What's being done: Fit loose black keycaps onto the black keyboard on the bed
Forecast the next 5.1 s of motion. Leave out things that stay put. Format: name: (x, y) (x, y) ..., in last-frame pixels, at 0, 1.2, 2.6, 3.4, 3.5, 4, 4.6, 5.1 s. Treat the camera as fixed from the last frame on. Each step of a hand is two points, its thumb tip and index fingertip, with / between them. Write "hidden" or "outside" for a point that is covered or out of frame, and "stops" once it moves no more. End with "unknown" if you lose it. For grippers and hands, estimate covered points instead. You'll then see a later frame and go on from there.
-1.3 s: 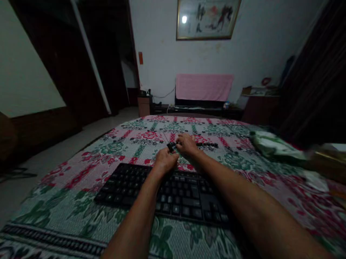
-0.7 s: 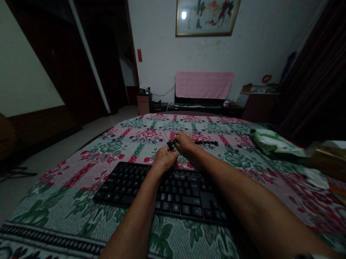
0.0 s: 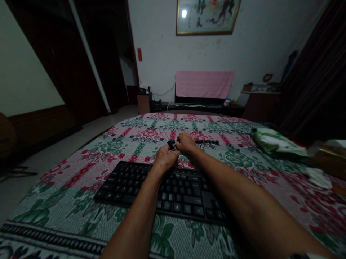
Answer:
black keyboard: (165, 191) (165, 191) (165, 191) (168, 185) (170, 186) (161, 183) (151, 179) (152, 180)
black keycap puller: (171, 145) (171, 145) (184, 152) (197, 159) (194, 162) (184, 160) (184, 158) (209, 162)
left hand: (178, 153)/(176, 150) (178, 153)/(176, 150) (193, 163)/(190, 157) (207, 173)/(202, 164) (205, 172)/(200, 166) (196, 169)/(191, 164) (196, 167)/(191, 161) (218, 172)/(217, 167)
right hand: (178, 142)/(177, 140) (186, 133)/(182, 131) (222, 157)/(219, 157) (234, 170)/(227, 166) (240, 172)/(230, 168) (230, 170)/(220, 166) (222, 167)/(213, 164) (226, 169)/(216, 167)

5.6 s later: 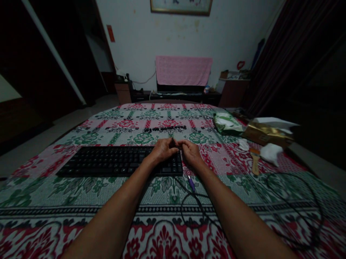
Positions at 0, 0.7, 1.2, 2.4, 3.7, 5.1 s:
black keycap puller: (172, 142) (174, 141) (171, 141) (178, 138) (184, 140) (182, 141)
left hand: (177, 150)/(178, 146) (178, 148)/(178, 145) (175, 149)/(177, 146) (176, 147)/(178, 138) (169, 147)/(171, 145) (173, 150)/(176, 148)
right hand: (184, 146)/(177, 144) (185, 146)/(177, 144) (184, 146)/(177, 144) (177, 141)/(173, 139) (178, 144)/(178, 146) (176, 145)/(177, 149)

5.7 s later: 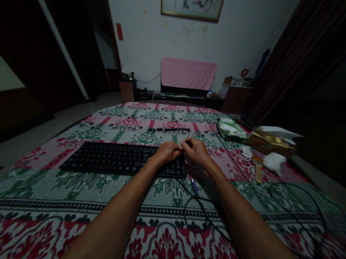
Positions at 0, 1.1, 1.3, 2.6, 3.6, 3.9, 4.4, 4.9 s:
left hand: (179, 152)/(181, 153) (176, 151)/(179, 151) (176, 152)/(181, 152) (179, 180)/(181, 152) (185, 175)/(183, 151) stops

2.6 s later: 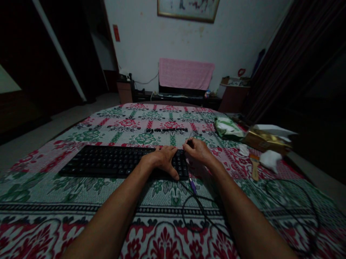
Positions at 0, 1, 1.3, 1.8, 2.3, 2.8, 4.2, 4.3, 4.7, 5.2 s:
black keycap puller: (190, 143) (191, 142) (190, 144) (189, 143) (189, 143) (193, 142) (196, 143) stops
left hand: (177, 180)/(179, 152) (183, 175)/(181, 151) stops
right hand: (184, 145)/(184, 145) (186, 143)/(186, 143) (186, 144)/(185, 143) (185, 143)/(185, 142) (186, 144)/(185, 143) (188, 143)/(188, 144) (189, 142)/(190, 144) (190, 143)/(191, 146) stops

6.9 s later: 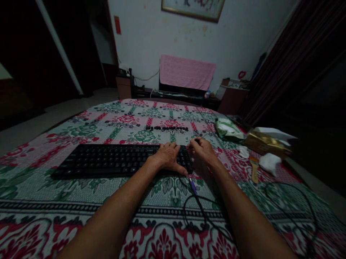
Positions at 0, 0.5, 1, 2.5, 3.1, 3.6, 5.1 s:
black keycap puller: (196, 141) (193, 139) (196, 141) (188, 140) (190, 139) (190, 142) (192, 143)
right hand: (191, 140)/(190, 143) (189, 140)/(187, 144) (191, 141)/(190, 144) (184, 142)/(183, 144) (187, 145)/(186, 145) (186, 147)/(185, 145) (188, 149)/(185, 148)

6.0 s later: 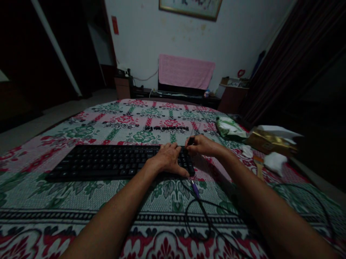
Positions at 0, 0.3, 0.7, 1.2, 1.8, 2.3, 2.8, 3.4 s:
right hand: (188, 149)/(186, 149) (185, 141)/(187, 150) (184, 141)/(185, 147) (185, 141)/(186, 148) (186, 140)/(189, 145) (190, 139)/(190, 147) (185, 142)/(187, 143) (189, 137)/(188, 146)

